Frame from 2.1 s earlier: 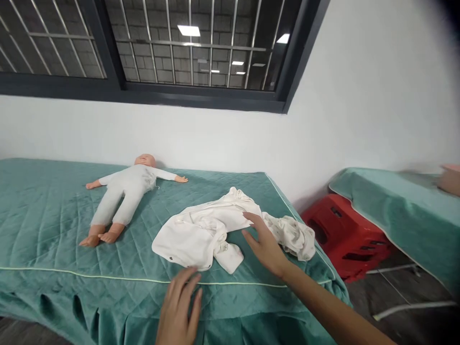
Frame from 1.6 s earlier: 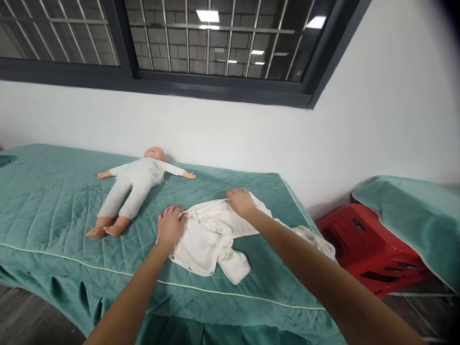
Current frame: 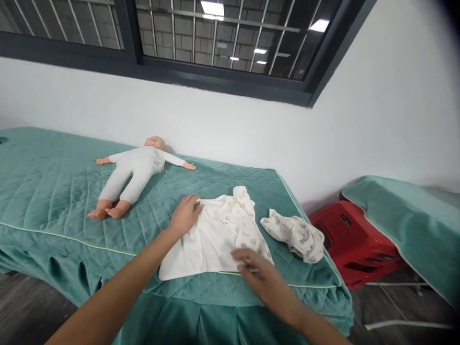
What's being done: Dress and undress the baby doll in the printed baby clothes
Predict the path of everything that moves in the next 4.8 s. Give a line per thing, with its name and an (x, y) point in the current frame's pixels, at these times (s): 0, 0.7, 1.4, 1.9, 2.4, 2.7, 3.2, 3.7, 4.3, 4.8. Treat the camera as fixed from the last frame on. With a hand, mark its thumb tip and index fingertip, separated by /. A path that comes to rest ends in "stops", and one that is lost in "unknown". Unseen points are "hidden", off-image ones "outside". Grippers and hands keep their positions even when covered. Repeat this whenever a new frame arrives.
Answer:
white printed baby shirt: (217, 235) (220, 239) (218, 213) (226, 214) (216, 220) (224, 208) (225, 198) (226, 198) (223, 197) (220, 195)
left hand: (201, 202)/(202, 196) (197, 202)/(196, 202) (184, 184)/(190, 174) (179, 174)/(184, 168) (206, 199)/(206, 196) (209, 188)/(210, 178) (217, 178)/(214, 174) (216, 176)/(212, 175) stops
right hand: (241, 263)/(233, 256) (263, 224)/(260, 215) (259, 181)/(252, 178) (283, 187)/(272, 181) (224, 201)/(232, 195) (235, 192)/(241, 180) (238, 184)/(242, 181) (239, 182)/(241, 177) (236, 183)/(238, 178) (229, 176)/(237, 174)

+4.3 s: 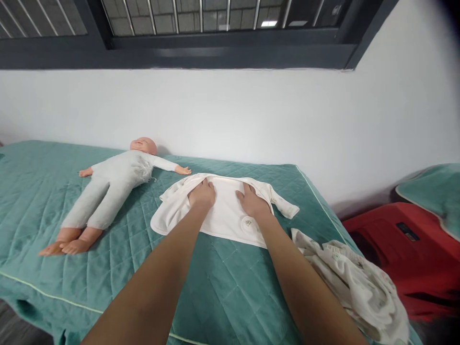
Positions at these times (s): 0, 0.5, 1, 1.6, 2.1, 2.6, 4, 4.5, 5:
left hand: (210, 181)/(206, 180) (210, 181)/(206, 181) (210, 182)/(206, 181) (212, 201)/(201, 192) (229, 217)/(230, 211) (235, 203)/(232, 191) (251, 191)/(250, 184) (250, 187)/(253, 182) (273, 210)/(276, 214)
right hand: (239, 190)/(243, 183) (231, 181)/(242, 178) (230, 182)/(242, 176) (226, 198)/(239, 186) (249, 223)/(236, 209) (271, 199)/(273, 190) (290, 193)/(293, 187) (260, 193)/(260, 198) (283, 191)/(283, 185)

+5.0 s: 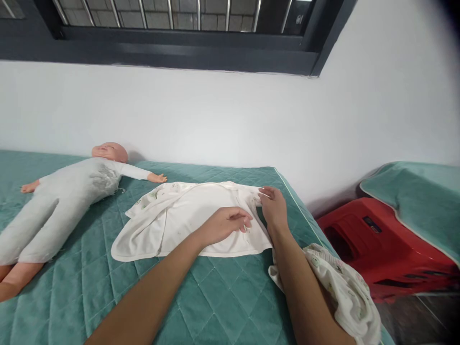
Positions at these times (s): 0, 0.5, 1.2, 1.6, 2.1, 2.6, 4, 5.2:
white printed baby shirt: (201, 217) (198, 218) (202, 215) (204, 214) (209, 213) (212, 216) (212, 213) (209, 214)
left hand: (249, 218)/(253, 222) (180, 205)/(186, 196) (126, 200)/(131, 201) (139, 204)/(141, 199) (119, 189)/(128, 180) (156, 219)/(157, 214) (159, 252)/(179, 245) (133, 227)/(133, 224)
right hand: (261, 195)/(261, 188) (211, 228)/(201, 217) (165, 193)/(169, 193) (169, 195)/(175, 199) (179, 190)/(184, 189) (188, 191)/(189, 187) (193, 186)/(195, 176) (180, 182)/(181, 177)

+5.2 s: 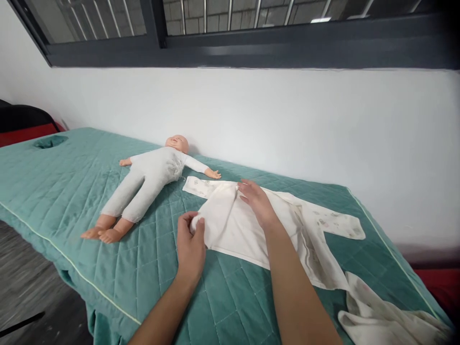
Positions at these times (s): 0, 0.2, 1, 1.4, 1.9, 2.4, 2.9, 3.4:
white printed baby shirt: (272, 228) (271, 228) (270, 227) (271, 227) (270, 226) (271, 227) (267, 228) (252, 227)
left hand: (200, 219)/(198, 215) (191, 222)/(188, 213) (204, 218)/(202, 210) (190, 198)/(190, 198) (214, 216)/(214, 216) (216, 218)/(209, 227) (214, 223)/(208, 231) (196, 242)/(210, 236)
right hand: (243, 186)/(241, 180) (244, 189)/(241, 189) (229, 203)/(234, 187) (229, 201)/(234, 187) (236, 197)/(239, 180) (244, 197)/(247, 187) (243, 198)/(251, 190) (258, 234)/(265, 217)

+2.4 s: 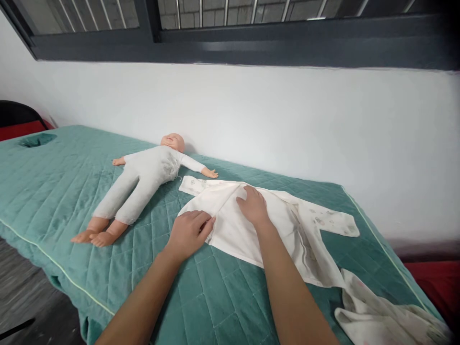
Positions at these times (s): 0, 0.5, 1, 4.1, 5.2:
white printed baby shirt: (269, 226) (264, 226) (241, 220) stops
left hand: (213, 219)/(207, 228) (211, 223)/(205, 232) (193, 243)/(207, 236) unknown
right hand: (241, 197)/(244, 186) (241, 198)/(248, 189) (255, 233)/(262, 216) unknown

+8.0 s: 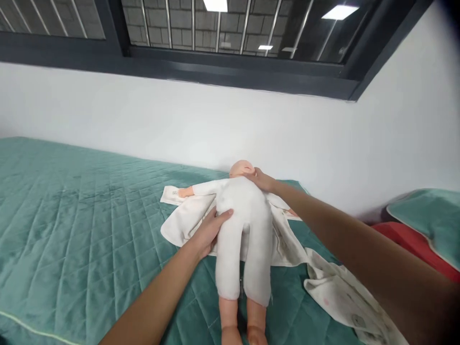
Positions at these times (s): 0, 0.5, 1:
white printed baby shirt: (216, 222) (216, 232) (217, 228)
left hand: (233, 209)/(234, 204) (210, 203)/(208, 201) (197, 193)/(198, 197)
right hand: (242, 173)/(239, 173) (225, 181)/(222, 176) (214, 190)/(212, 184)

